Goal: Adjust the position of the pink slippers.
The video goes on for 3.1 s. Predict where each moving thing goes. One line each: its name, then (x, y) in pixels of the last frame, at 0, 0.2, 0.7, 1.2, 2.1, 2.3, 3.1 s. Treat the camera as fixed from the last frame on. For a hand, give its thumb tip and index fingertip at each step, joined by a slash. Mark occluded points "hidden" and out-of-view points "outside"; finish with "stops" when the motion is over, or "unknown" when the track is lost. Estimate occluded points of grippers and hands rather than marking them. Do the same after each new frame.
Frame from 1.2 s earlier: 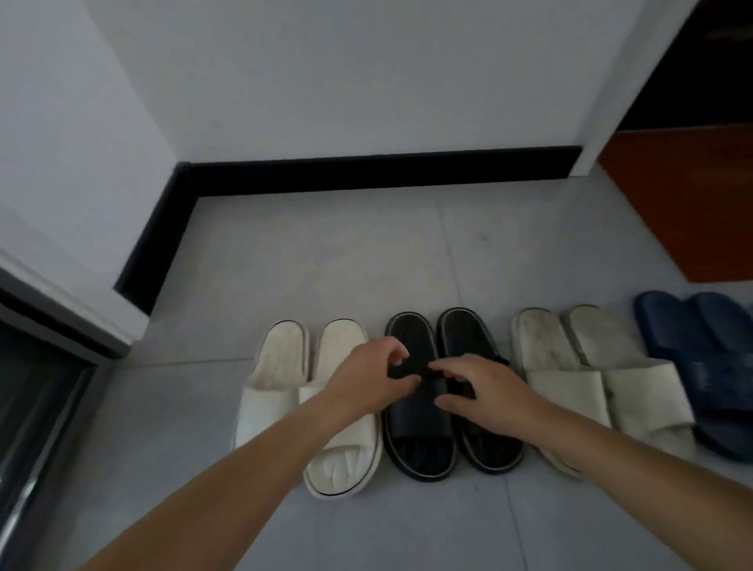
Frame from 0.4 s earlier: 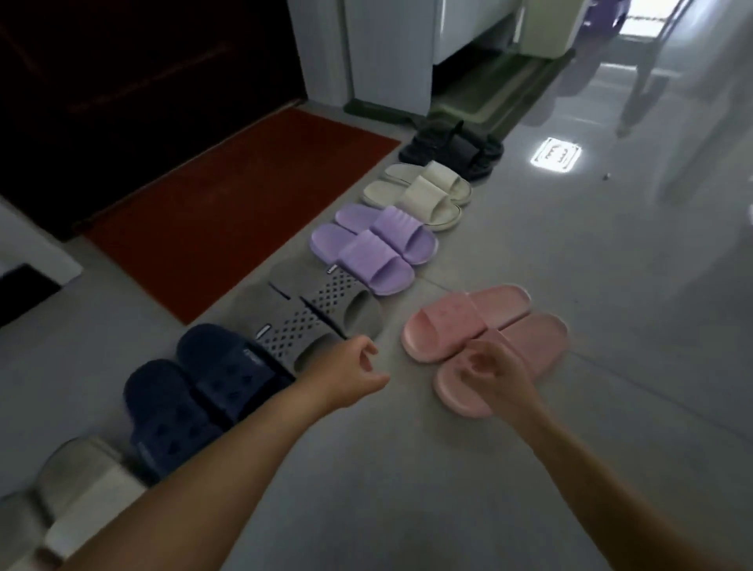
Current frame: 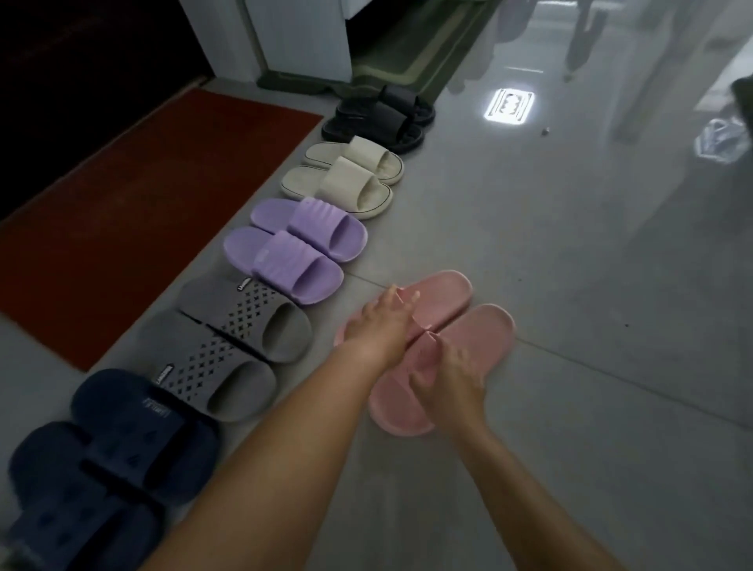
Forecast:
pink slipper: (406, 313) (400, 325) outside hidden hidden hidden hidden
pink slipper: (444, 367) (438, 378) outside outside hidden hidden outside
left hand: (406, 333)/(416, 294) (406, 341)/(404, 328) outside outside unknown
right hand: (415, 371)/(438, 334) (412, 367)/(430, 341) (254, 533)/(278, 552) outside unknown

